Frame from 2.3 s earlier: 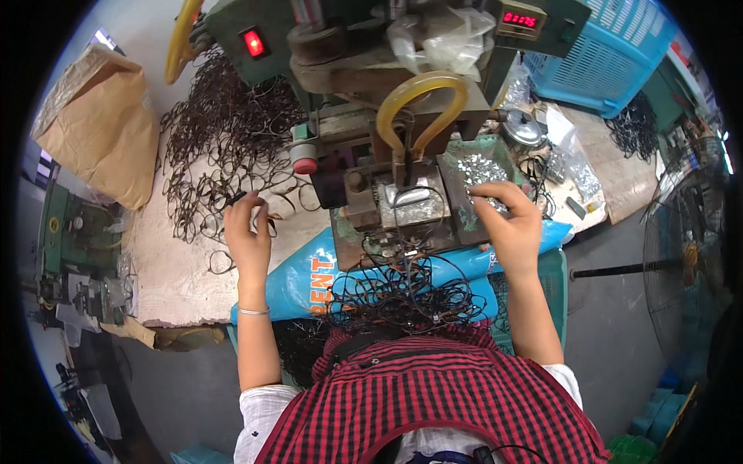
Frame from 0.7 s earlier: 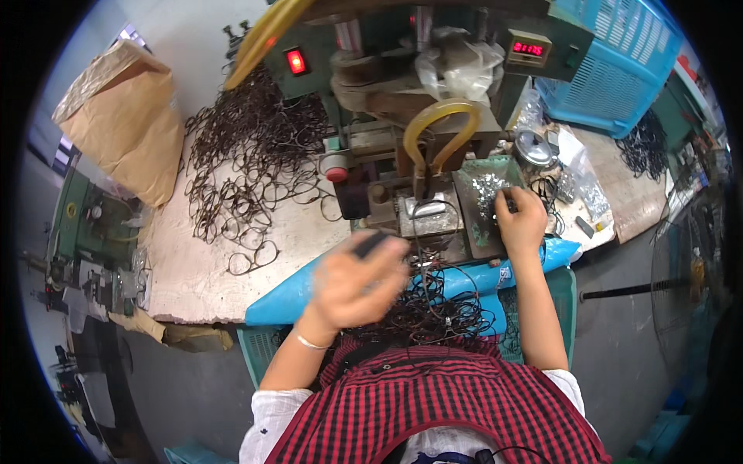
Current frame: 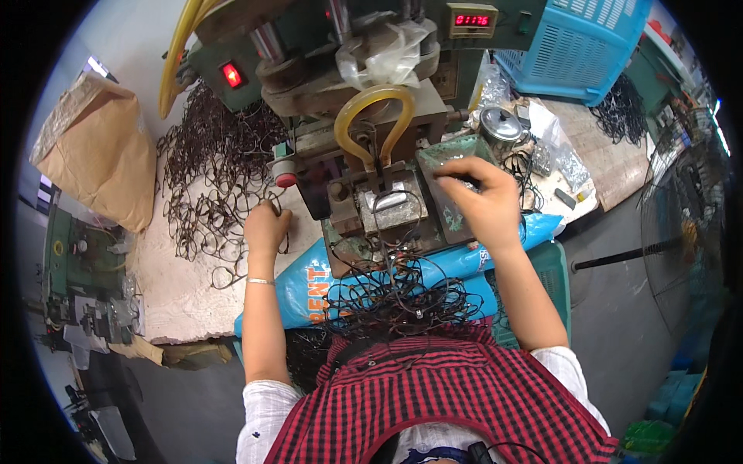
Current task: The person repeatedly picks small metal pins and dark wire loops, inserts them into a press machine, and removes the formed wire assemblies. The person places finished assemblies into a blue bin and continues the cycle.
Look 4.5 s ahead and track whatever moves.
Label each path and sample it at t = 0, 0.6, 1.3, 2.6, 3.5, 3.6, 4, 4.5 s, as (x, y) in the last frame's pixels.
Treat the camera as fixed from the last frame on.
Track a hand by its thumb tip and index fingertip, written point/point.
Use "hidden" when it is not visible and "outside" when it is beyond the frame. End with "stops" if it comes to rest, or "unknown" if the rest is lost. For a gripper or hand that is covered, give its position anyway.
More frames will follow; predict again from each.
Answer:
dark eyeglass frame: (274, 226) (247, 153) (406, 227) (401, 273) hidden hidden hidden hidden
dark eyeglass frame: hidden hidden hidden (266, 221) (404, 231) (409, 239) (347, 264) hidden
left hand: (286, 213)/(273, 213) (246, 174)/(227, 165) (393, 264)/(394, 266) (249, 226)/(245, 218) (396, 264)/(395, 263) (396, 262)/(396, 260) (407, 329)/(397, 294) (262, 291)/(260, 284)
right hand: (444, 182)/(440, 171) (383, 189)/(400, 144) (479, 169)/(483, 167) (401, 185)/(414, 145) (482, 178)/(485, 173) (482, 175)/(484, 172) (468, 170)/(469, 165) (445, 183)/(445, 165)

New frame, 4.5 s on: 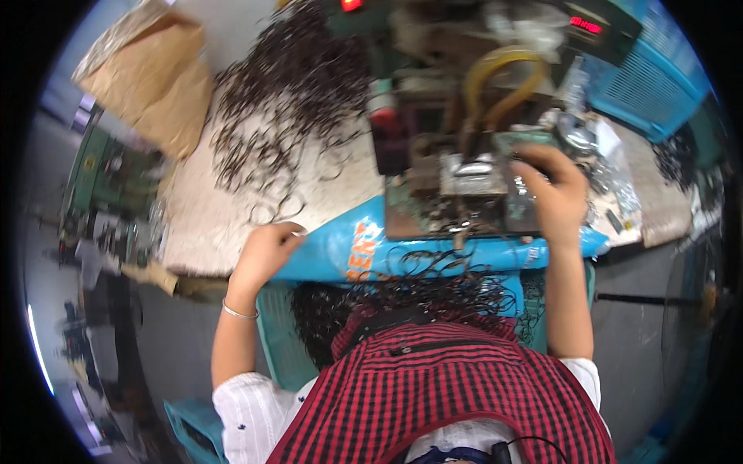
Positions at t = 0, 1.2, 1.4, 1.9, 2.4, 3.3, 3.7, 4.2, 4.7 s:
dark eyeglass frame: (276, 212) (471, 202) (480, 206) (481, 212) hidden hidden hidden hidden hidden
dark eyeglass frame: hidden hidden hidden (319, 142) (309, 178) (507, 191) (488, 202) (481, 208) (481, 208)
left hand: (301, 239)/(300, 232) (462, 236)/(465, 231) (453, 247)/(470, 239) (329, 150)/(333, 142) (284, 165)/(293, 165) (462, 225)/(462, 232) (451, 244)/(462, 236) (337, 113)/(329, 101) (326, 149)/(313, 136)
right hand: (517, 167)/(520, 150) (531, 177)/(537, 171) (536, 170)/(541, 166) (538, 167)/(542, 161) (478, 155)/(486, 134) (543, 174)/(548, 170) (514, 160)/(518, 147) (525, 164)/(529, 155) (477, 158)/(486, 129)

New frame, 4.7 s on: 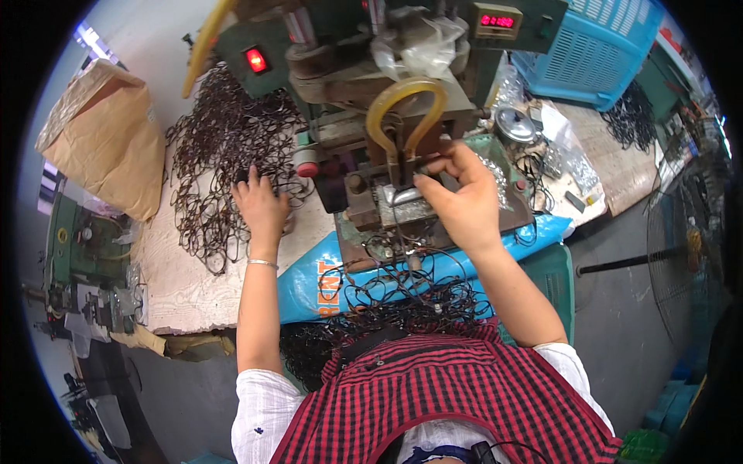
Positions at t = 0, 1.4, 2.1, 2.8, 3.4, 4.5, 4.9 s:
dark eyeglass frame: (274, 209) (419, 227) (419, 227) hidden hidden hidden hidden
dark eyeglass frame: hidden hidden (261, 215) (331, 247) (423, 232) (410, 264) hidden
left hand: (280, 191)/(265, 181) (345, 267)/(348, 258) (253, 203)/(248, 192) (336, 245)/(363, 216) (407, 228)/(438, 241) (244, 220)/(245, 210) (246, 200)/(241, 195)
right hand: (416, 181)/(421, 150) (497, 169)/(498, 163) (460, 185)/(460, 177) (463, 190)/(460, 170) (467, 189)/(466, 177) (419, 178)/(425, 148) (403, 181)/(416, 143)

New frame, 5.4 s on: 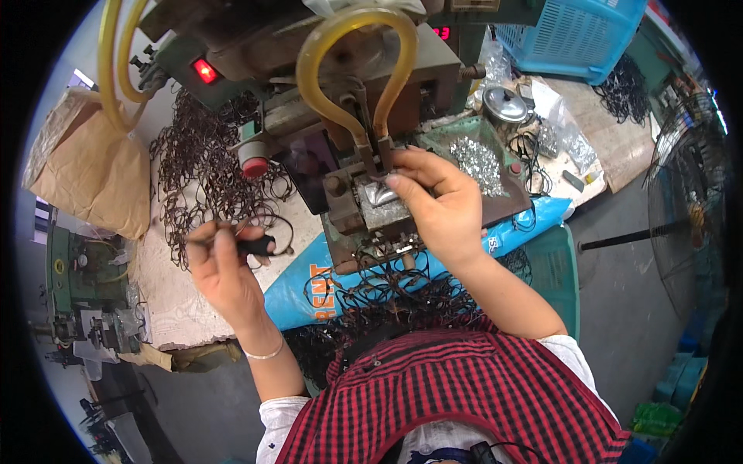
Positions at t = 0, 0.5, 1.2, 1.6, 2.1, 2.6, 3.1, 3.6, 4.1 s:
dark eyeglass frame: (244, 235) (240, 169) (223, 205) (404, 231) (411, 222) (411, 222) (411, 222) hidden hidden
dark eyeglass frame: hidden hidden hidden hidden hidden hidden (254, 234) (373, 273) (411, 231)
left hand: (220, 234)/(213, 218) (231, 164)/(233, 154) (240, 208)/(259, 193) (388, 232)/(413, 240) (333, 242)/(337, 238) (287, 188)/(274, 174) (205, 228)/(220, 207) (348, 256)/(387, 247) (391, 232)/(424, 237)
right hand: (392, 181)/(391, 160) (384, 182)/(399, 136) (403, 197)/(383, 176) (482, 161)/(487, 153) (476, 167)/(478, 162) (481, 167)/(482, 162) (396, 173)/(405, 133) (478, 173)/(480, 154) (461, 170)/(475, 156)

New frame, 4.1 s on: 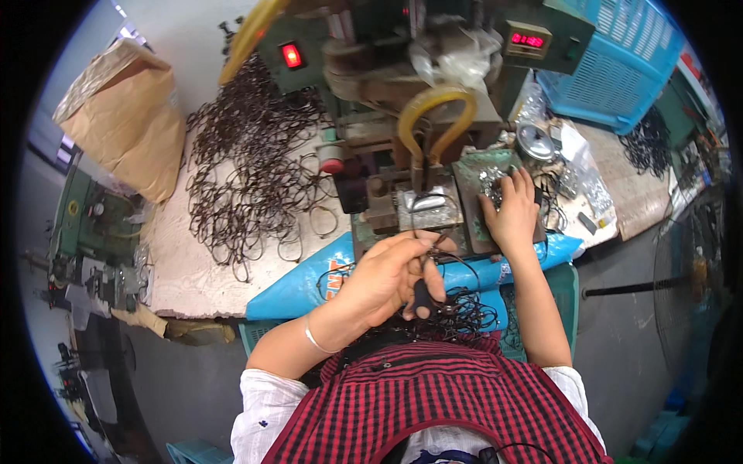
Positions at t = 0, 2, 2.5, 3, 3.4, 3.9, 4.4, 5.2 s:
dark eyeglass frame: hidden (285, 199) (295, 146) (432, 241) (438, 233) (431, 234) (431, 234) hidden
dark eyeglass frame: hidden hidden hidden hidden hidden hidden (291, 205) (292, 167)
left hand: (422, 238)/(449, 248) (313, 193)/(301, 179) (277, 154)/(275, 143) (417, 270)/(419, 270) (425, 264)/(431, 261) (291, 211)/(282, 203) (298, 220)/(287, 207) (327, 193)/(308, 188)
right hand: (487, 197)/(501, 186) (453, 209)/(458, 161) (430, 203)/(416, 188) (507, 219)/(514, 210) (495, 179)/(498, 173) (511, 173)/(507, 170) (476, 188)/(477, 182) (438, 205)/(439, 159)

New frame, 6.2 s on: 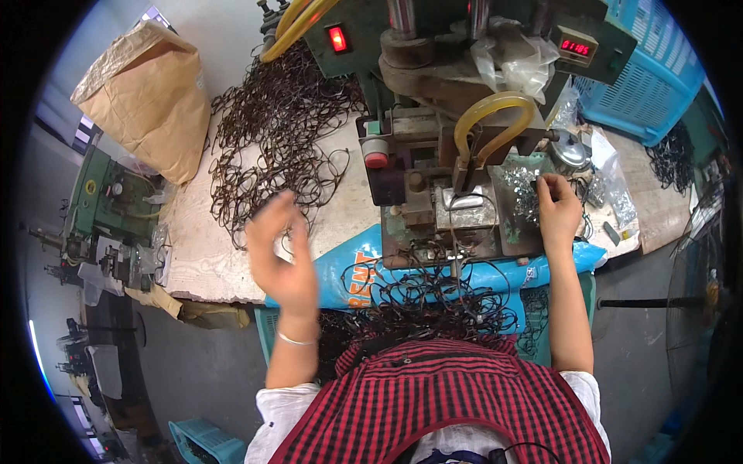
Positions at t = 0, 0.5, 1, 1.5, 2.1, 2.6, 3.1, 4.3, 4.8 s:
dark eyeglass frame: hidden (286, 241) (310, 184) (467, 240) (466, 236) (466, 236) (466, 236) hidden hidden
dark eyeglass frame: hidden hidden hidden hidden hidden (264, 239) (312, 193) (464, 245) (459, 237)
left hand: (308, 221)/(306, 211) (305, 231)/(311, 222) (321, 181)/(299, 177) (444, 262)/(438, 267) (408, 273)/(416, 269) (265, 243)/(267, 233) (294, 187)/(291, 185) (451, 267)/(450, 272) (444, 274)/(450, 272)
right hand: (538, 181)/(540, 178) (520, 192)/(520, 183) (465, 189)/(480, 155) (534, 203)/(541, 194) (538, 176)/(537, 166) (524, 180)/(526, 173) (474, 185)/(475, 171) (533, 203)/(539, 194) (503, 176)/(507, 166)

